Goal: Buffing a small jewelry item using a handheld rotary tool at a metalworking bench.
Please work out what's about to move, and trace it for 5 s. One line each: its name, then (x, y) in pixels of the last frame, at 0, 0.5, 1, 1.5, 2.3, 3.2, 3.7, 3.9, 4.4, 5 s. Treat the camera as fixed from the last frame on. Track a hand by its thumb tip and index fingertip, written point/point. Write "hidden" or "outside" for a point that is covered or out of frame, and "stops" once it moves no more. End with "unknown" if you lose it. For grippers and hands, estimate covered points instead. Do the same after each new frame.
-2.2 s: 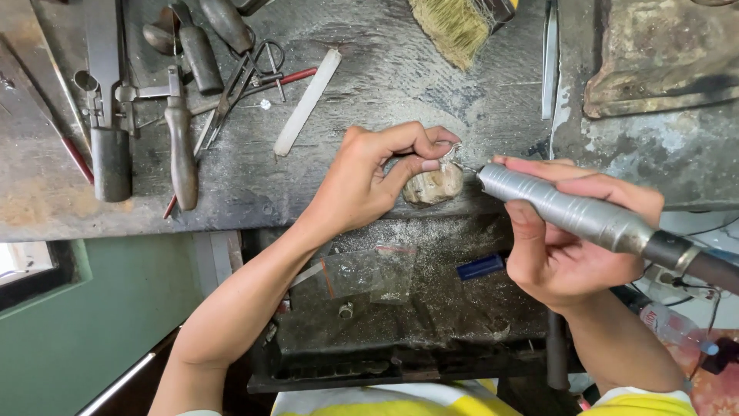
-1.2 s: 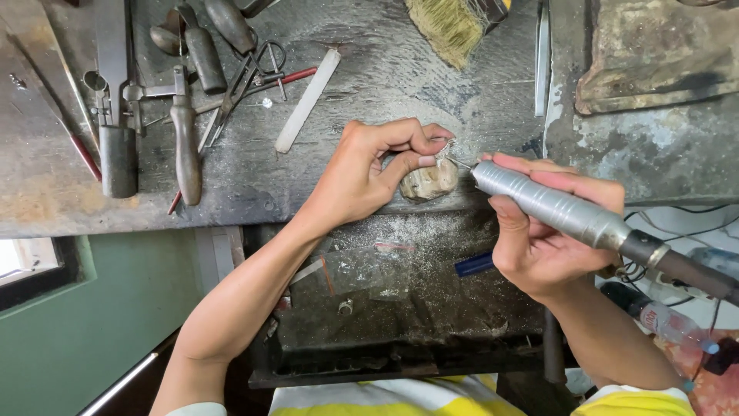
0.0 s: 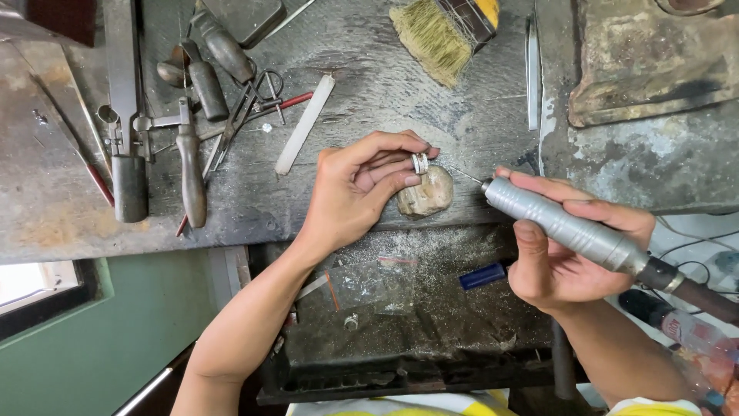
small silver ring: (420, 163) (418, 163) (418, 163) (419, 162) (434, 167) (433, 169) (434, 169) (434, 169) (424, 160) (411, 151)
silver rotary tool handpiece: (568, 228) (555, 226) (552, 226) (551, 224) (549, 214) (541, 219) (538, 226) (554, 229) (585, 230) (576, 230)
left hand: (417, 179)/(421, 150) (415, 179)/(420, 150) (415, 178)/(418, 149) (416, 178)/(420, 144) (418, 176)/(418, 179) (421, 173)/(417, 181) (422, 173)/(416, 184) (424, 175)/(416, 179) (421, 171)/(433, 154) (405, 157)/(415, 136)
right hand: (521, 217)/(578, 210) (514, 219)/(568, 212) (512, 222)/(567, 214) (510, 221)/(567, 210) (502, 205)/(563, 197) (478, 205)/(535, 193) (476, 211)/(534, 201) (493, 217)/(557, 206) (528, 217)/(597, 210) (526, 218)/(592, 208)

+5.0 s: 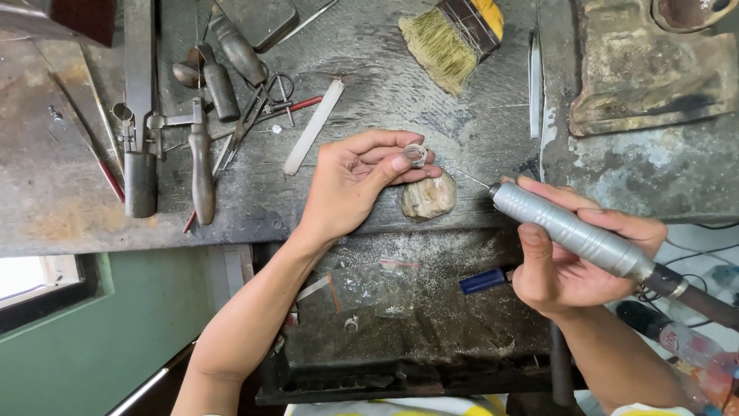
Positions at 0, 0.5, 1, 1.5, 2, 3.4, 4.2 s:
small silver ring: (416, 155) (418, 155) (424, 166) (429, 174) (422, 162) (429, 168) (437, 173)
silver rotary tool handpiece: (574, 233) (574, 227) (572, 221) (568, 221) (561, 220) (559, 220) (550, 229)
left hand: (410, 160)/(420, 141) (412, 160)/(426, 139) (422, 181)/(425, 148) (426, 189)/(430, 156) (416, 168)/(425, 144) (426, 175)/(432, 162) (429, 183)/(438, 175)
right hand: (526, 221)/(589, 213) (530, 220)/(592, 213) (531, 216)/(590, 207) (526, 218)/(587, 213) (523, 216)/(582, 213) (519, 215)/(579, 215) (507, 220)/(570, 224)

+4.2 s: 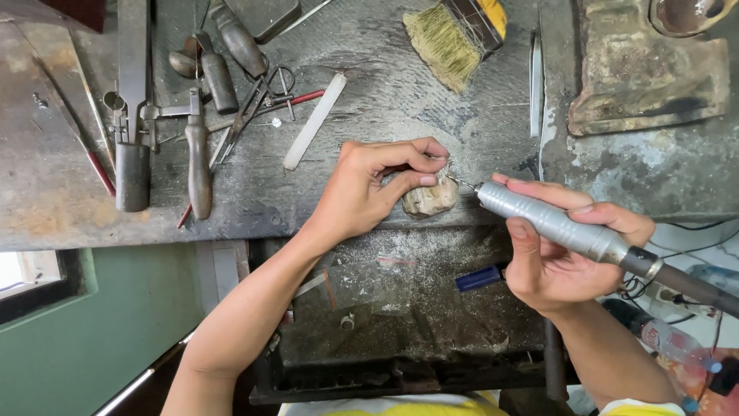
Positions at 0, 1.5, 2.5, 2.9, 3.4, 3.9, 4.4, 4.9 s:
silver rotary tool handpiece: (558, 224) (583, 226) (556, 228) (552, 227) (551, 227) (547, 230) (548, 223) (547, 224)
left hand: (434, 179)/(443, 171) (430, 172)/(433, 176) (434, 176)/(434, 174) (432, 174)/(436, 173) (434, 176)/(435, 174) (421, 171)/(434, 175) (427, 169)/(425, 184) (428, 171)/(423, 184)
right hand: (515, 215)/(579, 219) (534, 213)/(592, 204) (517, 220)/(571, 221) (513, 218)/(568, 216) (511, 219)/(567, 219) (500, 221)/(563, 216) (500, 213)/(556, 203) (495, 211)/(549, 201)

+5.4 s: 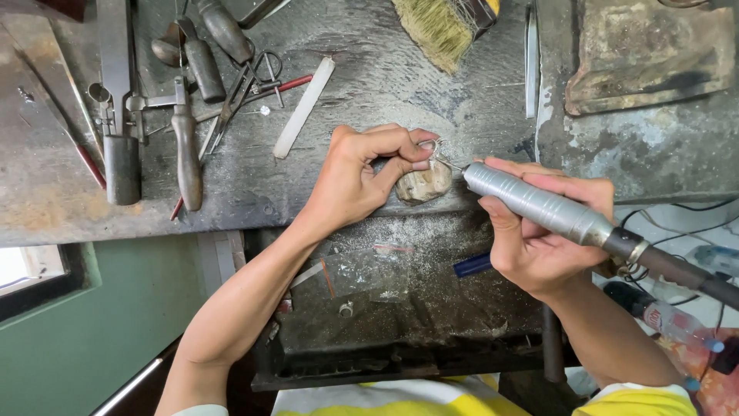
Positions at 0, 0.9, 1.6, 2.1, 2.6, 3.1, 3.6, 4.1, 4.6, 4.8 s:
silver rotary tool handpiece: (542, 206) (599, 208) (584, 203) (577, 201) (574, 201) (574, 201) (568, 199) (548, 202) (539, 196) (536, 199)
left hand: (422, 156)/(418, 171) (424, 157)/(420, 153) (420, 160)/(424, 126) (420, 160)/(424, 126) (418, 161)/(426, 130) (418, 160)/(425, 130) (422, 161)/(436, 141) (429, 161)/(427, 159) (422, 156)/(423, 165) (420, 155)/(424, 167)
right hand: (489, 193)/(543, 182) (569, 207)/(626, 205) (554, 203)/(612, 198) (548, 202)/(603, 192) (546, 203)/(600, 191) (546, 202)/(601, 196) (532, 197)/(591, 196) (514, 198)/(572, 202) (483, 183)/(529, 169) (477, 187)/(527, 171)

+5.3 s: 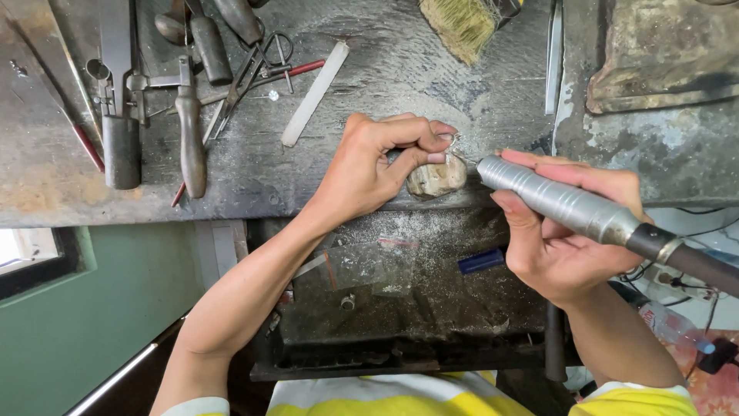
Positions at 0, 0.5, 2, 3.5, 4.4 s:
right hand: (501, 187)/(554, 173) (508, 187)/(557, 174) (519, 191)/(577, 187) (497, 181)/(557, 171) (494, 184)/(548, 171)

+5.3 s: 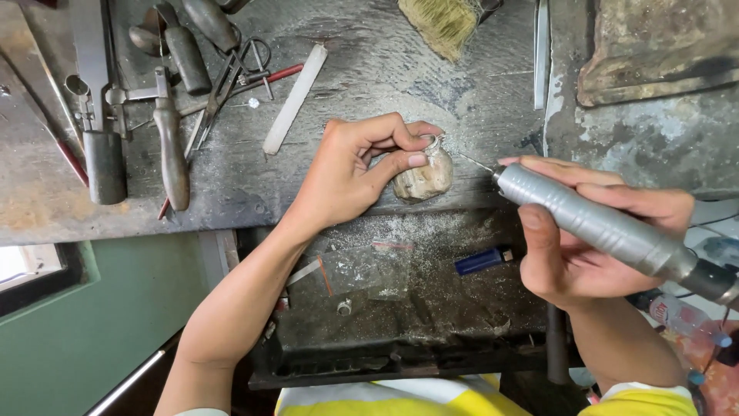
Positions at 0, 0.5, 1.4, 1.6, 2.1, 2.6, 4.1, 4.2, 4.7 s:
small silver ring: (431, 146) (431, 145) (406, 149) (403, 149) (403, 148) (405, 154) (433, 145) stops
silver rotary tool handpiece: (596, 223) (583, 207) (458, 49) (435, 39) (470, 25) (420, 31) (560, 200) (559, 199) (549, 192)
left hand: (426, 157)/(411, 164) (424, 153)/(426, 135) (408, 163)/(406, 135) (403, 164)/(405, 134) (405, 165)/(403, 130) (401, 167)/(404, 139) (420, 155)/(425, 154) (421, 155)/(427, 154) (415, 153)/(422, 158)
right hand: (527, 201)/(601, 191) (531, 191)/(602, 172) (429, 62)/(457, 35) (404, 52)/(434, 26) (434, 38)/(471, 4) (391, 46)/(418, 18) (515, 190)/(590, 196) (516, 189)/(591, 194) (489, 185)/(546, 167)

